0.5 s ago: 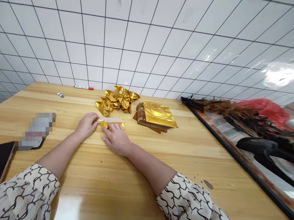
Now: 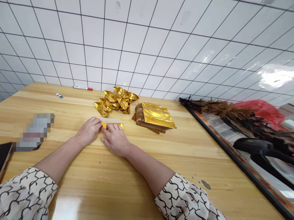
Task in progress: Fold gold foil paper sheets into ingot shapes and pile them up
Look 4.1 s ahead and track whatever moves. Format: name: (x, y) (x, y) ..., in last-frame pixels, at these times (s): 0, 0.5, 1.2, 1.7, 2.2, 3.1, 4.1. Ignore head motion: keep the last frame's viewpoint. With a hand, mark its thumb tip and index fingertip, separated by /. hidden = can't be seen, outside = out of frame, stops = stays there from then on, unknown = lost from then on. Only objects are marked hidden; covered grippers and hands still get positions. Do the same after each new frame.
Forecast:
left hand: (99, 125)/(102, 129) (97, 125)/(98, 128) (99, 128)/(105, 128) (99, 127)/(104, 128) (108, 137)/(111, 132) (109, 137)/(113, 133) (114, 140)/(116, 131)
right hand: (100, 139)/(100, 128) (99, 139)/(100, 130) (100, 139)/(101, 129) (113, 129)/(110, 130) (117, 127)/(112, 127) (121, 128)/(117, 126) (114, 125)/(115, 120)

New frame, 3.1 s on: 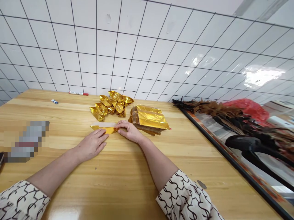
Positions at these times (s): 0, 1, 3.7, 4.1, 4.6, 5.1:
right hand: (117, 131)/(113, 130) (110, 129)/(110, 124) (100, 122)/(99, 129) (110, 128)/(106, 130) (113, 124)/(110, 125) (110, 128)/(108, 130)

